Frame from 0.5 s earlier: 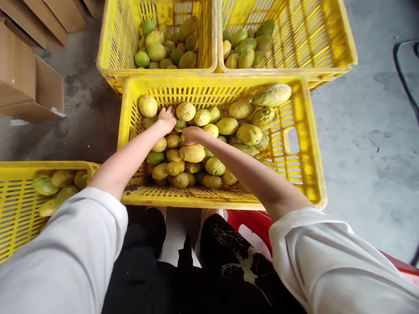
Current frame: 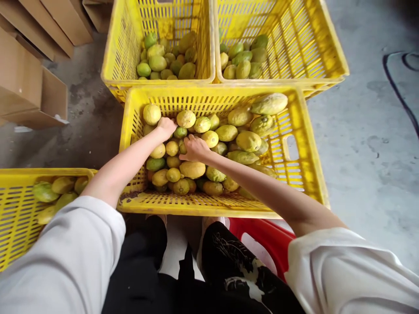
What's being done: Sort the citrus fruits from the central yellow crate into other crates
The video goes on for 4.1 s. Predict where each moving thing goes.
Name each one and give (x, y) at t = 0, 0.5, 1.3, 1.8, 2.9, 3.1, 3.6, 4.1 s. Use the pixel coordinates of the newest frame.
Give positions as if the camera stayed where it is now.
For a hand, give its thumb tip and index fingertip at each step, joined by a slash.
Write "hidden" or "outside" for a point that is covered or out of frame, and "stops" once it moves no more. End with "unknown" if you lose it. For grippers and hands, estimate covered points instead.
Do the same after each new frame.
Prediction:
large yellow-green lemon: hidden (172, 134) (181, 135) (179, 131) (182, 131) (186, 135) (178, 128) (173, 123)
green lemon: hidden (201, 146) (210, 139) (220, 134) (214, 134) (217, 137) (214, 134) (208, 134)
left hand: (166, 137)/(176, 127) (173, 144)/(173, 121) (186, 117)/(191, 128) (180, 106)/(193, 122) (175, 115)/(187, 118) (186, 117)/(192, 121) (168, 113)/(184, 116) (165, 111)/(181, 113)
right hand: (180, 156)/(185, 144) (193, 135)/(196, 135) (211, 125)/(202, 131) (223, 116)/(209, 128) (218, 120)/(212, 122) (218, 119)/(214, 122) (217, 116)/(208, 124) (217, 122)/(208, 122)

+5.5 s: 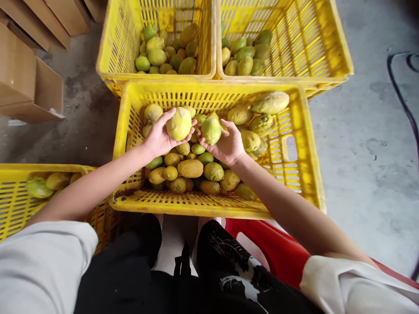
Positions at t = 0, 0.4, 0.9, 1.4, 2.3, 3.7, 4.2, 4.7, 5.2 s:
green lemon: (211, 130) (214, 133) (207, 132) (208, 134) (211, 142) (207, 132) (209, 135) (208, 133) (204, 134)
left hand: (172, 109)/(188, 111) (170, 111)/(185, 114) (170, 112)/(186, 114) (168, 109)/(183, 116) (164, 110)/(182, 113) (173, 108)/(189, 112) (173, 114)/(188, 115) stops
right hand: (217, 116)/(208, 119) (214, 118)/(208, 120) (214, 121)/(204, 120) (213, 120)/(204, 122) (212, 121)/(204, 125) (214, 118)/(201, 124) (207, 122)/(204, 124) (209, 118)/(200, 125) (212, 124)/(199, 123)

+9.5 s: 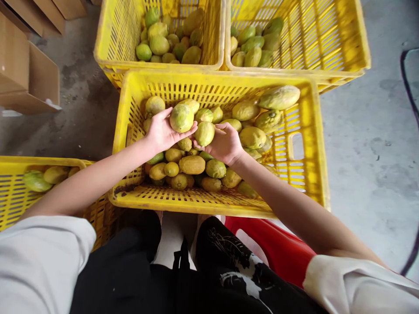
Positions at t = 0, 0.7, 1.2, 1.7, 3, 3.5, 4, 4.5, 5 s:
large yellow-green lemon: (181, 118) (180, 120) (183, 122) (178, 119) (187, 153) (182, 136) (181, 132) (184, 135) (192, 131)
green lemon: (205, 133) (207, 134) (213, 137) (207, 132) (226, 147) (230, 138) (229, 139) (229, 144) (234, 140)
left hand: (173, 105)/(186, 104) (172, 107)/(184, 107) (178, 109)/(190, 109) (175, 100)/(191, 107) (192, 141)/(195, 145) (178, 126)/(186, 125) (174, 121)/(187, 121) (177, 124)/(192, 124) (182, 118)/(197, 118)
right hand: (211, 119)/(202, 124) (213, 119)/(204, 121) (212, 110)/(202, 127) (208, 114)/(202, 124) (221, 132)/(222, 140) (234, 124)/(221, 132) (242, 128)/(228, 128) (231, 128)/(221, 134) (238, 126)/(228, 132)

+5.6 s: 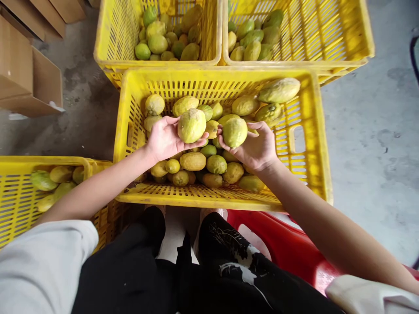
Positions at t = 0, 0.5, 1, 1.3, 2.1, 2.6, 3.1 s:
large yellow-green lemon: (191, 126) (190, 122) (178, 122) (181, 124) (176, 122) (168, 116) (169, 112)
left hand: (179, 116)/(195, 113) (177, 110)/(195, 109) (165, 110)/(188, 106) (168, 113)/(190, 108) (167, 107)/(187, 107) (155, 96)/(175, 101) (154, 98)/(175, 99)
right hand: (246, 123)/(230, 118) (246, 114)/(234, 120) (246, 115)/(233, 122) (241, 117)/(230, 125) (241, 122)/(227, 124) (242, 123)/(226, 122) (243, 126)/(227, 120)

